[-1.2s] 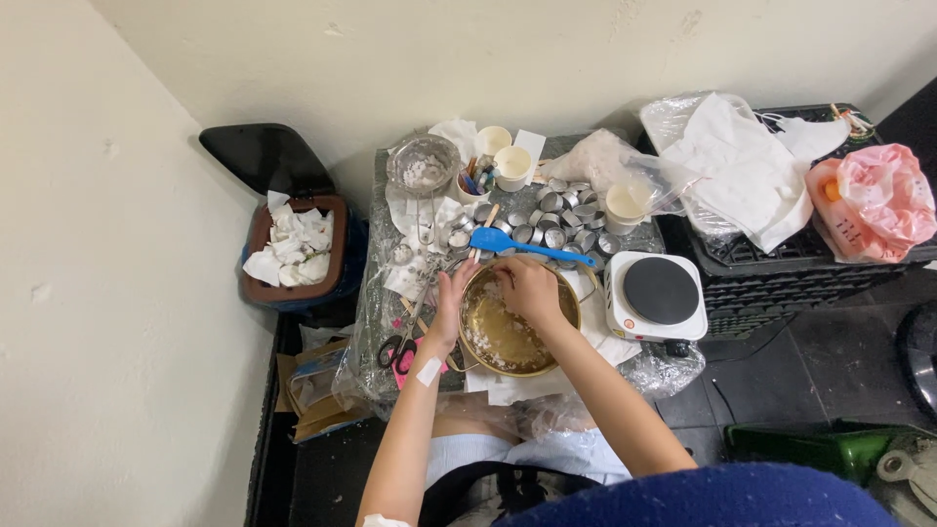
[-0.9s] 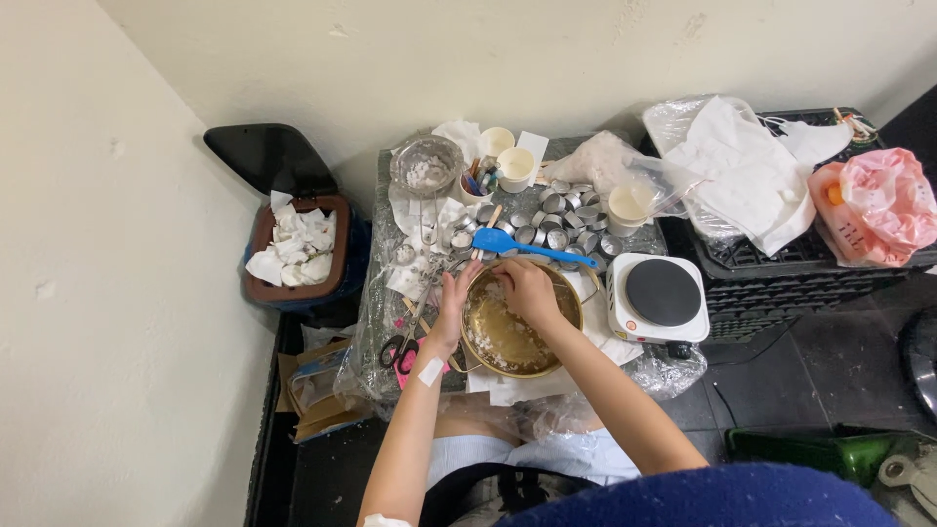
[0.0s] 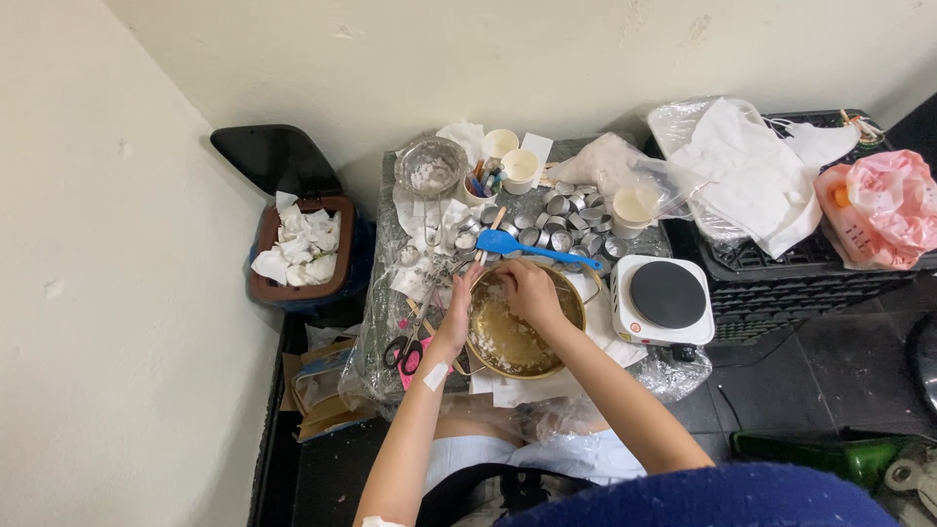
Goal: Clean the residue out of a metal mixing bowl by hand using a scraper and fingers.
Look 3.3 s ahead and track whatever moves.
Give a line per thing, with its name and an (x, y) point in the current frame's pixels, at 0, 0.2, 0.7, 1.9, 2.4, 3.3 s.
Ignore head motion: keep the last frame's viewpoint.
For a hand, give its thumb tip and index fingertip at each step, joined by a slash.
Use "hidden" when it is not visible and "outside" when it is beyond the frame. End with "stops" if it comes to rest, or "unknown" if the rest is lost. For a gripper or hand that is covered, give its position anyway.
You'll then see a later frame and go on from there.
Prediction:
whitish sheet of wax residue: (496, 293) (496, 294) (493, 294) (516, 301) (523, 302) (538, 308)
left hand: (455, 277)/(477, 263) (455, 277)/(480, 261) (454, 276)/(478, 262) (497, 315)/(481, 289) (522, 348)/(521, 304) (525, 313)/(525, 307)
right hand: (504, 276)/(501, 270) (504, 275)/(501, 270) (494, 279)/(490, 273) (546, 307)/(549, 300) (560, 310)/(550, 298) (571, 313)/(576, 305)

